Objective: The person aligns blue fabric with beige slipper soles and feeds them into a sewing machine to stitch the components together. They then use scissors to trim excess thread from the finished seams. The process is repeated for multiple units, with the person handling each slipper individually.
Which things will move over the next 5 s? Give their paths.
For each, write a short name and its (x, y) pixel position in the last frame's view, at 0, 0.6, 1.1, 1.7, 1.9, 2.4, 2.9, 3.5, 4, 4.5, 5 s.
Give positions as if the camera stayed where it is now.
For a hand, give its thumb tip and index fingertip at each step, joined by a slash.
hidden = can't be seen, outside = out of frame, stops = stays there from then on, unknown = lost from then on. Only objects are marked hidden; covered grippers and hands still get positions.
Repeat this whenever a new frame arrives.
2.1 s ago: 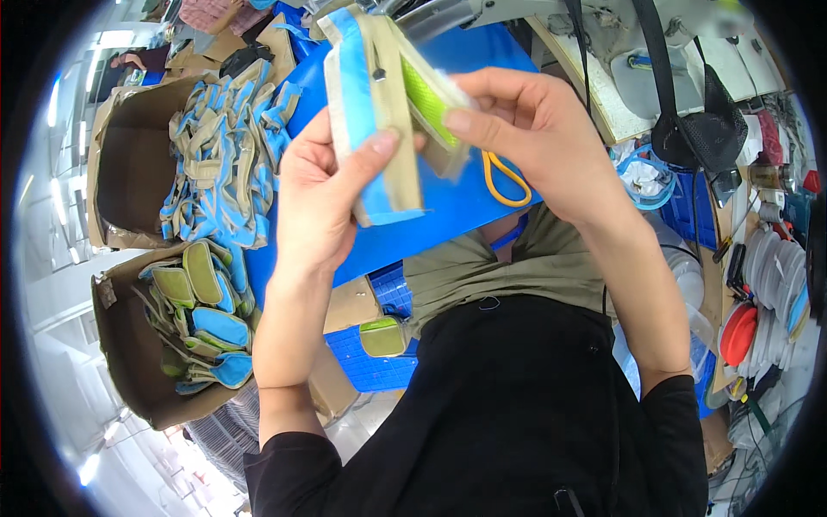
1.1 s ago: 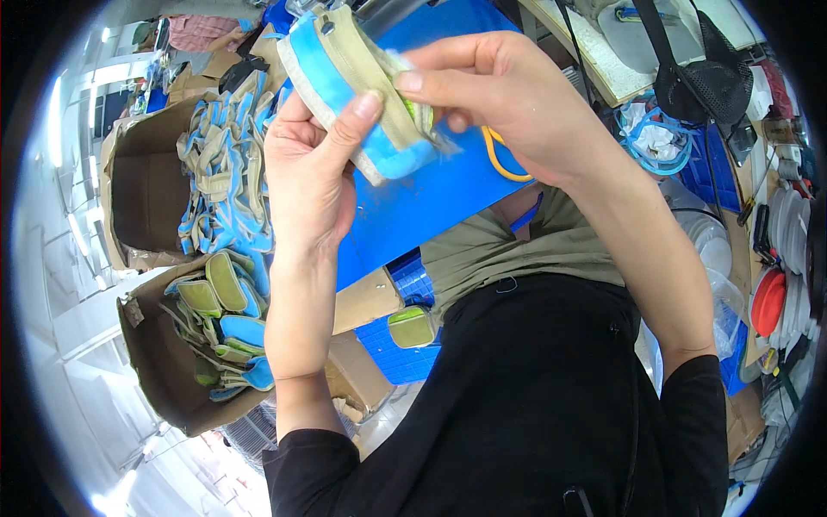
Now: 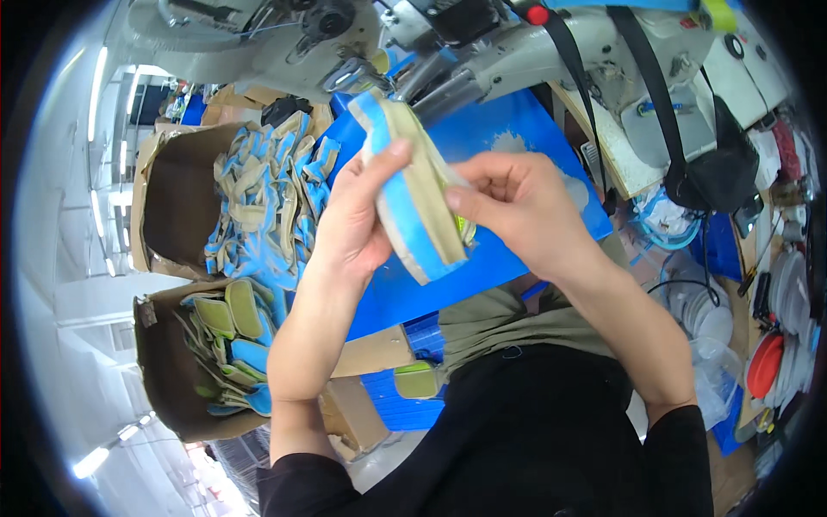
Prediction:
blue and beige fabric slipper piece: (413, 187) (413, 173) (410, 164) (407, 153) (409, 152) (407, 143) (401, 142) (379, 133) (385, 136) (394, 136) (387, 137)
left hand: (398, 142)/(412, 137) (417, 131)/(417, 125) (411, 115)/(410, 109) (417, 129)/(417, 121) (416, 121)/(415, 116) (414, 109)/(411, 101) (422, 128)/(420, 116) (381, 131)/(391, 119) (384, 127)/(393, 117) (408, 125)/(400, 108) (402, 136)/(396, 118)
right hand: (447, 199)/(435, 187) (450, 195)/(439, 179) (444, 173)/(432, 156) (447, 174)/(432, 152) (450, 171)/(434, 148) (441, 151)/(425, 128) (436, 151)/(428, 135) (419, 146)/(422, 121) (425, 150)/(422, 133) (432, 157)/(432, 142) (422, 151)/(419, 127)

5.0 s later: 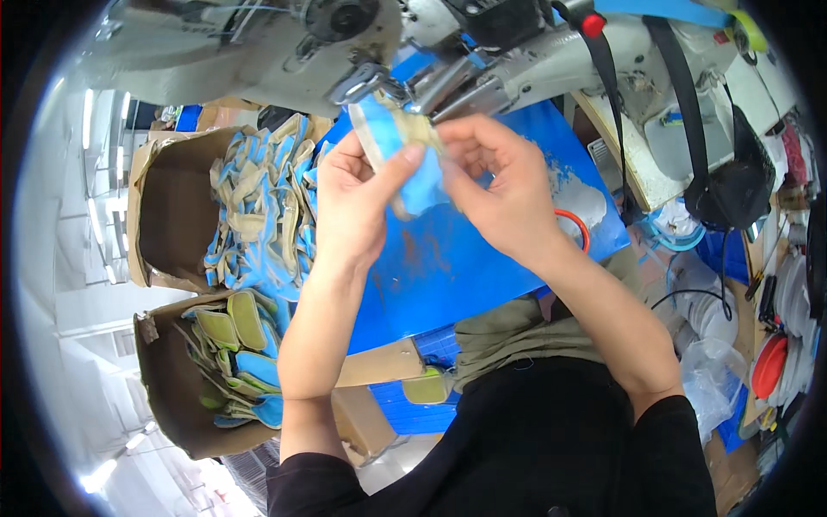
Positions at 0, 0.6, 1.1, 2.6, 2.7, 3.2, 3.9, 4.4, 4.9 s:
blue and beige fabric slipper piece: (401, 153) (412, 158) (410, 164) (423, 160) (422, 160) (417, 158) (412, 163) (414, 153) (409, 162)
left hand: (418, 152)/(410, 130) (434, 149)/(423, 127) (411, 142)/(410, 121) (422, 123)/(422, 113) (421, 123)/(420, 111) (417, 145)/(417, 132) (416, 157)/(426, 144) (431, 142)/(428, 130) (389, 145)/(406, 135)
right hand: (440, 168)/(436, 141) (452, 174)/(442, 145) (443, 167)/(435, 143) (459, 190)/(451, 165) (458, 191)/(450, 166) (450, 171)/(443, 150) (457, 186)/(451, 160) (457, 176)/(451, 155) (454, 164)/(451, 143)

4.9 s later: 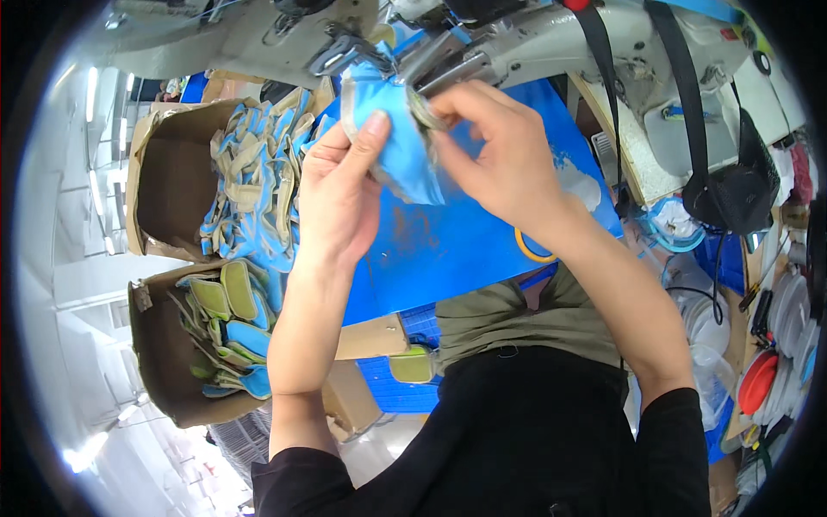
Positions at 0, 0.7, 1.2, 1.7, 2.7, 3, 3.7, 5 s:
blue and beige fabric slipper piece: (394, 133) (376, 138) (413, 145) (401, 134) (385, 127) (379, 120) (384, 146) (355, 401)
left hand: (374, 116)/(393, 107) (402, 114)/(410, 106) (365, 101)/(381, 94) (402, 119)/(392, 101) (413, 123)/(401, 102) (426, 120)/(413, 104) (430, 107)/(405, 84) (234, 39)/(113, 47)
right hand: (440, 137)/(437, 116) (429, 133)/(430, 112) (424, 136)/(426, 118) (434, 140)/(428, 123) (421, 155)/(429, 126) (434, 153)/(436, 127) (438, 160)/(436, 133) (512, 154)/(505, 127)

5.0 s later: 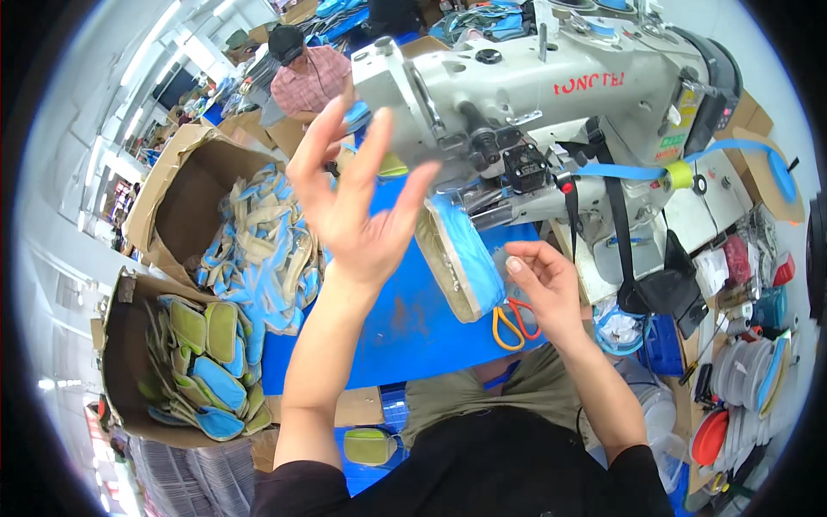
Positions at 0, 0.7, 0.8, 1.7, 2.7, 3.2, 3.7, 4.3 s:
scissors with red and yellow handles: (507, 310) (507, 310) (507, 310) (507, 310) (507, 310) (507, 310) (509, 340) (472, 374)
left hand: (422, 160)/(386, 114) (383, 241)/(392, 231) (406, 198)/(424, 191) (432, 136)/(438, 135) (434, 214)/(430, 210) (458, 279)/(469, 272) (437, 259)/(441, 250) (417, 269)/(424, 262)
right hand: (511, 264)/(506, 249) (437, 245)/(439, 239) (449, 251)/(454, 247) (401, 237)/(401, 230) (438, 280)/(440, 275) (579, 276)/(567, 279) (512, 356)/(514, 328) (505, 412)/(462, 360)

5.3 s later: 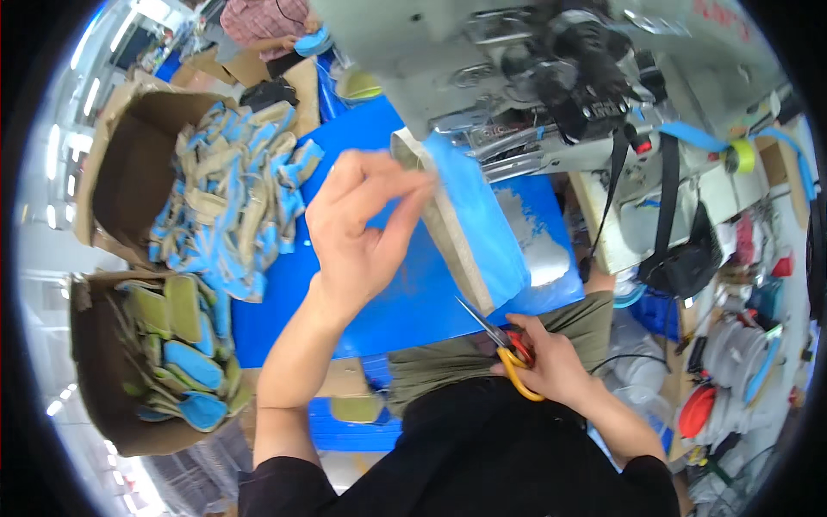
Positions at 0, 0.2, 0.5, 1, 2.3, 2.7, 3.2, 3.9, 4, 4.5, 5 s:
scissors with red and yellow handles: (504, 346) (523, 324) hidden hidden hidden hidden hidden hidden hidden hidden (520, 296)
left hand: (418, 191)/(422, 177) (441, 156)/(442, 141) (457, 147)/(450, 135) (452, 143)/(449, 136) (458, 145)/(453, 138) (461, 142)/(451, 137) (460, 140)/(450, 135) (458, 140)/(451, 135) (457, 142)/(450, 136) (459, 140)/(451, 137) (456, 134)/(451, 131)
right hand: (502, 368)/(513, 322) (527, 319)/(535, 286) (525, 295)/(523, 265) (518, 288)/(523, 258) (514, 286)/(522, 252) (528, 307)/(529, 278) (524, 303)/(523, 277) (525, 301)/(524, 277) (525, 300)/(526, 276) (558, 273)/(563, 257) (480, 153)/(488, 128)

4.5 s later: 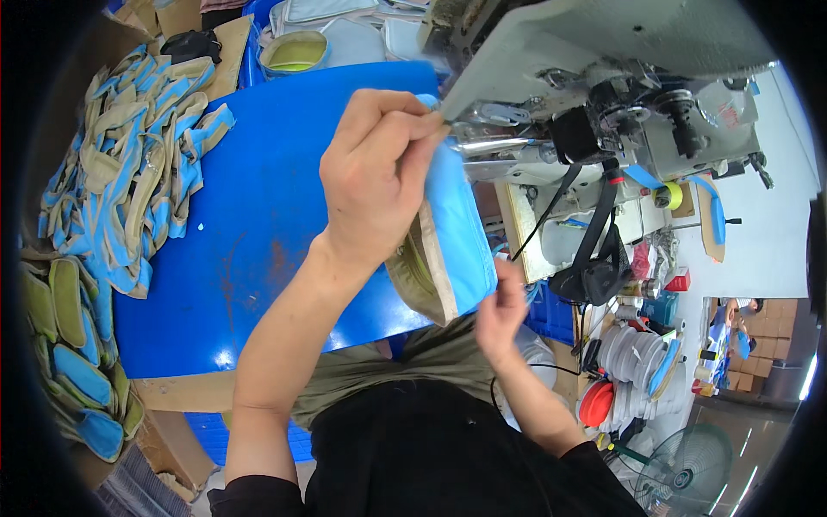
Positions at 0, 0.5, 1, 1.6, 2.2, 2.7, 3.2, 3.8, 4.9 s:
blue and beige fabric slipper piece: (446, 230) (446, 230) (446, 230) (446, 230) (446, 230) (446, 230) (413, 206) (340, 217) (397, 263)
blue binding tape: (641, 177) (641, 177) (641, 177) (641, 177) (641, 177) (641, 177) (555, 154) (400, 137) (440, 185)
sewing machine handwheel: hidden hidden hidden hidden (726, 134) hidden hidden hidden (769, 165)
left hand: (434, 129)/(432, 123) (432, 122)/(431, 117) (429, 128)/(432, 110) (471, 255)/(477, 255) (473, 223)/(480, 220) (358, 64)/(379, 52) (400, 89)/(420, 89) (375, 151)/(385, 131) (401, 230)/(414, 220)
right hand: (479, 279)/(486, 263) (457, 148)/(468, 124) (460, 136)/(468, 129) (621, 271)/(634, 259) (748, 133)/(732, 123) (715, 211)/(721, 196) (607, 165)/(606, 169) (612, 160)/(616, 155) (633, 113)/(602, 115)

